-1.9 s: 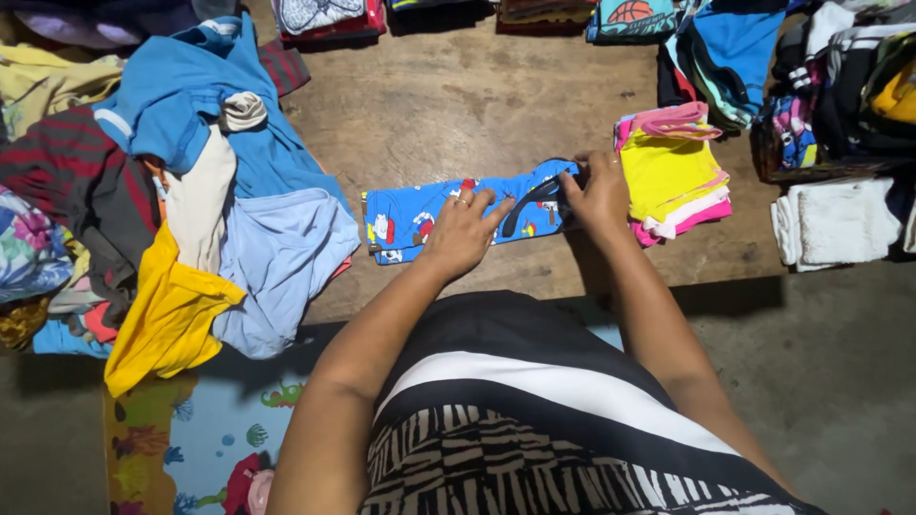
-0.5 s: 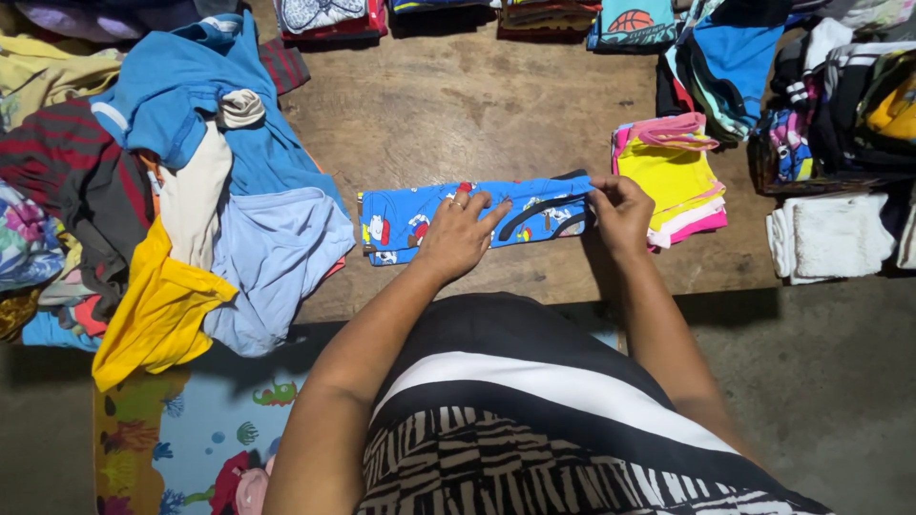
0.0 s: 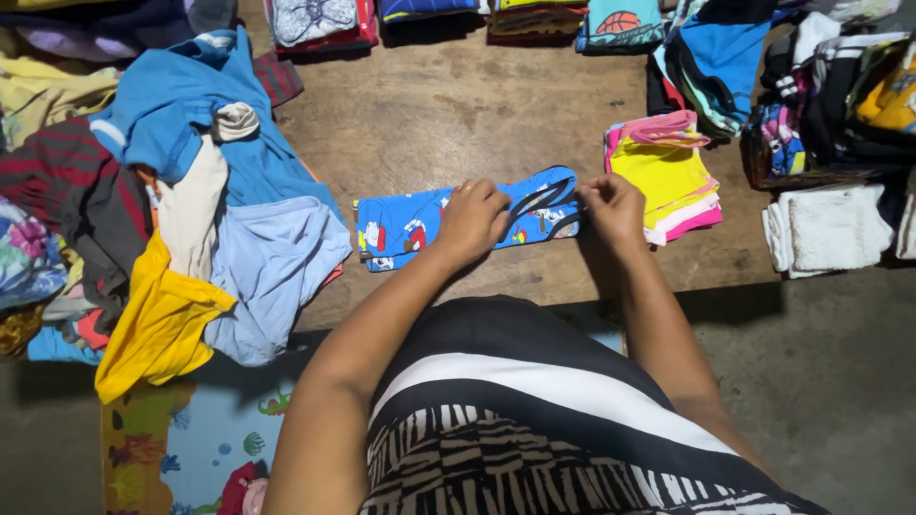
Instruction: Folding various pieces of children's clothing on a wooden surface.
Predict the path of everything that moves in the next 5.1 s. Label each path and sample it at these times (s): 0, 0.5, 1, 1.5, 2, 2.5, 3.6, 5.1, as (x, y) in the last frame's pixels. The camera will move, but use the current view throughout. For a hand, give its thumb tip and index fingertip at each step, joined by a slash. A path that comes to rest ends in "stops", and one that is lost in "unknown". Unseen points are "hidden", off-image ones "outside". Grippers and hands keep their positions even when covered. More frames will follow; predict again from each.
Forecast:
left hand: (503, 217)/(509, 205) (522, 204)/(538, 181) (512, 205)/(533, 174) (513, 207)/(536, 175) (535, 208)/(538, 179) (535, 219)/(539, 206) (387, 230)/(351, 201) (432, 242)/(434, 209)
right hand: (584, 188)/(586, 186) (556, 191)/(569, 190) (563, 190)/(573, 190) (563, 189)/(572, 190) (581, 206)/(588, 207) (576, 205)/(578, 192) (482, 243)/(485, 193) (531, 232)/(540, 218)

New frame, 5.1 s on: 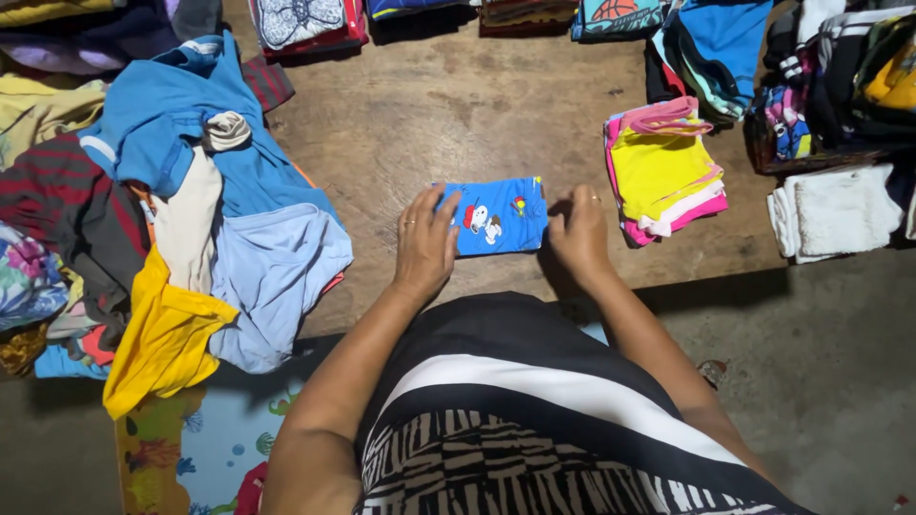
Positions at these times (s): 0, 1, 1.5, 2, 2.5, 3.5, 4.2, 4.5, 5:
blue cartoon tank top with black trim: (495, 217) (486, 217) (534, 184) (525, 216) (531, 217) (543, 232) stops
stack of shorts topped by orange cartoon shorts: (880, 74) (880, 74) (880, 74) (880, 74) (880, 74) (880, 74) (880, 74) (880, 74) outside
bunch of multicolored cartoon print shorts: (786, 124) (786, 124) (786, 124) (786, 124) (786, 124) (786, 124) (786, 124) (786, 124) (843, 139)
left hand: (457, 229)/(458, 196) (456, 217)/(433, 177) (539, 253)/(547, 236) (510, 286)/(526, 267) (526, 256)/(536, 237) (765, 294)/(793, 268) (767, 174)/(763, 161) (779, 163)/(770, 164) (855, 120)/(849, 120)
right hand: (553, 215)/(562, 200) (513, 224)/(525, 207) (592, 172)/(545, 172) (545, 227)/(536, 204) (538, 227)/(539, 200) (789, 293)/(776, 279) outside (885, 185)/outside (868, 176)/outside

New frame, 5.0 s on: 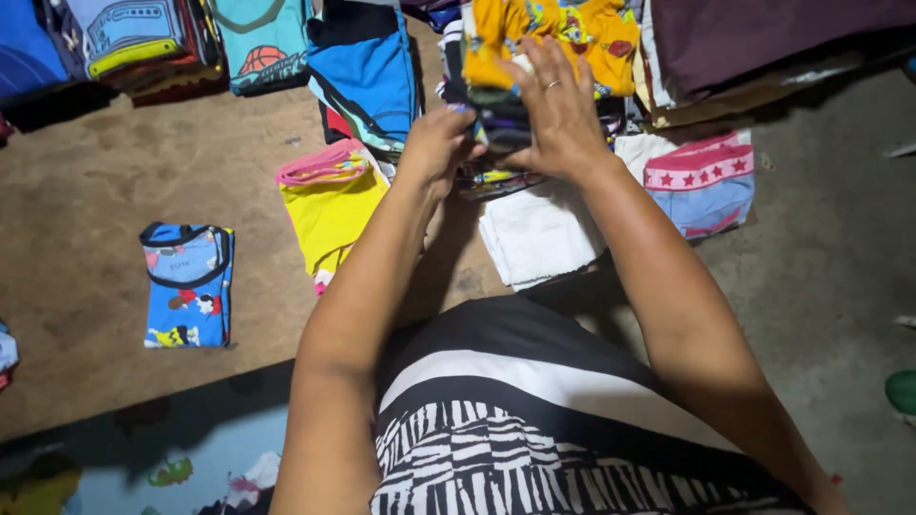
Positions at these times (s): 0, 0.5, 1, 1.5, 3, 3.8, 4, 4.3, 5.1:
bunch of multicolored cartoon print shorts: (479, 132) (495, 92) (490, 117) (484, 117) (481, 121) (479, 124) (481, 126) (455, 140) (504, 162)
left hand: (469, 114)/(468, 114) (463, 119)/(466, 122) (445, 103)/(484, 107) (469, 141)/(466, 122) (477, 135)/(471, 121) (472, 126)/(480, 130) (464, 139)/(473, 141) (464, 158)/(443, 133) (483, 169)/(476, 142)
right hand: (505, 164)/(505, 64) (546, 95)/(572, 35) (522, 139)/(548, 62) (517, 112)/(541, 60) (518, 152)/(531, 62) (507, 170)/(529, 68) (520, 158)/(533, 62) (553, 109)/(554, 45) (536, 110)/(550, 75)

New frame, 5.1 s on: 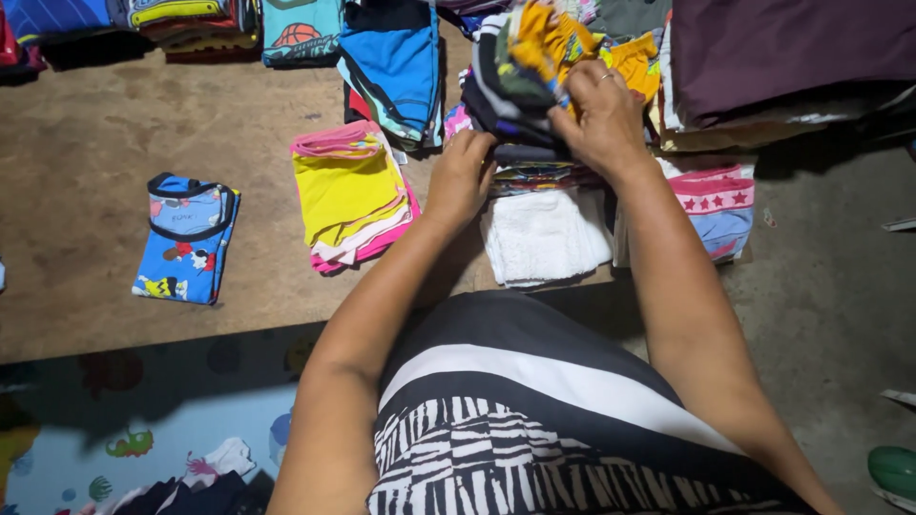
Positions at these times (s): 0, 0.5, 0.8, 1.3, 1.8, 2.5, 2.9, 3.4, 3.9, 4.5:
stack of shorts topped by orange cartoon shorts: (558, 69) (561, 55) (568, 58) (587, 96) (587, 58) (233, 148) (176, 152) (208, 141) (183, 135) (183, 135)
bunch of multicolored cartoon print shorts: (501, 160) (501, 160) (501, 160) (501, 160) (501, 160) (501, 160) (501, 160) (501, 160) (501, 160) (519, 158)
left hand: (492, 164)/(490, 136) (494, 136)/(484, 126) (497, 143)/(496, 140) (531, 92)/(527, 95) (494, 51)/(514, 60) (160, 186)/(163, 154) (118, 208)/(155, 192) (171, 190)/(153, 171) (375, 196)/(375, 191) (472, 164)/(476, 164)
right hand: (550, 115)/(568, 83) (554, 115)/(581, 71) (563, 117)/(591, 68) (549, 179)/(572, 144) (683, 127)/(607, 105) (327, 127)/(312, 95) (240, 114)/(242, 112) (301, 136)/(286, 111) (465, 178)/(457, 166) (514, 153)/(504, 137)

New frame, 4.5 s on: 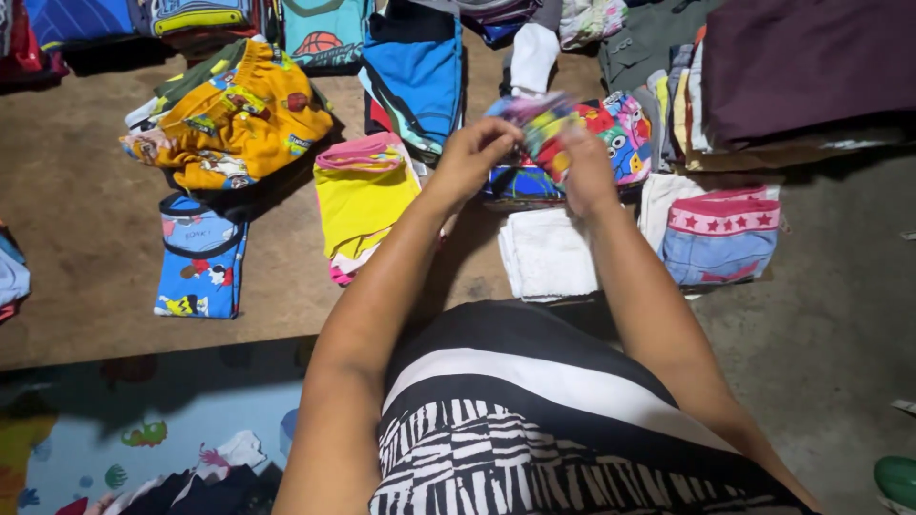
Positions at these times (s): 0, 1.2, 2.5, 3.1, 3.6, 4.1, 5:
bunch of multicolored cartoon print shorts: (565, 139) (573, 131) (581, 122) (571, 119) (573, 119) (594, 109) (598, 100)
left hand: (514, 146)/(516, 147) (499, 191)/(484, 187) (515, 149)/(502, 150) (523, 133)/(518, 145) (502, 171)/(492, 184) (500, 154)/(483, 157) (492, 152)/(490, 152)
right hand: (555, 137)/(544, 121) (603, 108)/(578, 109) (569, 121)/(569, 114) (539, 148)/(553, 125) (549, 141)/(554, 124) (570, 128)/(578, 125) (579, 125)/(596, 106)

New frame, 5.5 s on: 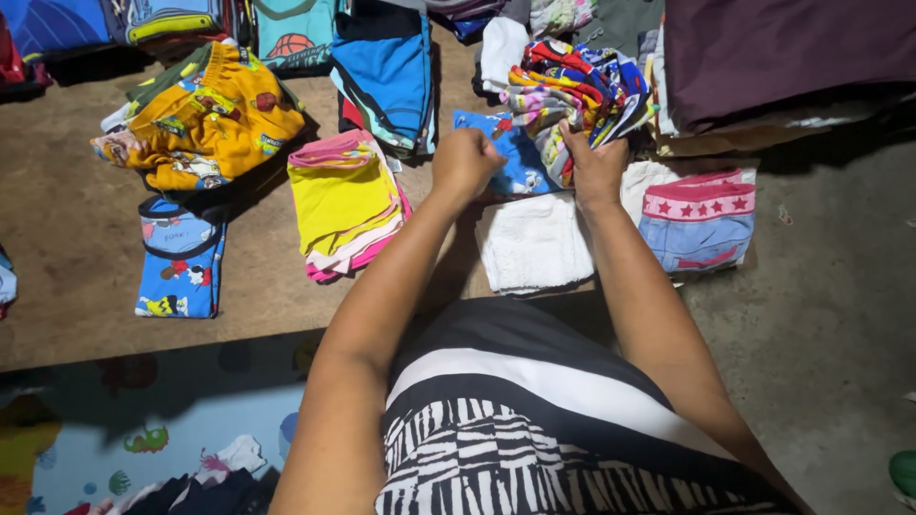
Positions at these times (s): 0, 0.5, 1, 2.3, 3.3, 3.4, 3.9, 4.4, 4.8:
bunch of multicolored cartoon print shorts: (578, 100) (586, 96) (593, 90) (363, 118) (548, 101) (535, 121) (512, 150) (500, 147) (485, 154)
blue cartoon print shorts: (508, 154) (515, 155) (518, 153) (124, 279) (141, 274) stops
left hand: (503, 151)/(494, 156) (511, 136)/(501, 143) (520, 153)/(511, 159) (89, 337)/(70, 328) (456, 93)/(500, 91) (467, 114)/(493, 114) (468, 128)/(447, 117) (448, 121)/(458, 98) (445, 167)/(443, 134)
right hand: (562, 123)/(579, 104) (566, 121)/(584, 100) (575, 115)/(593, 95) (398, 100)/(391, 83) (515, 165)/(472, 122) (515, 183)/(481, 135) (534, 154)/(536, 119) (550, 136)/(555, 119) (538, 146)/(526, 124)

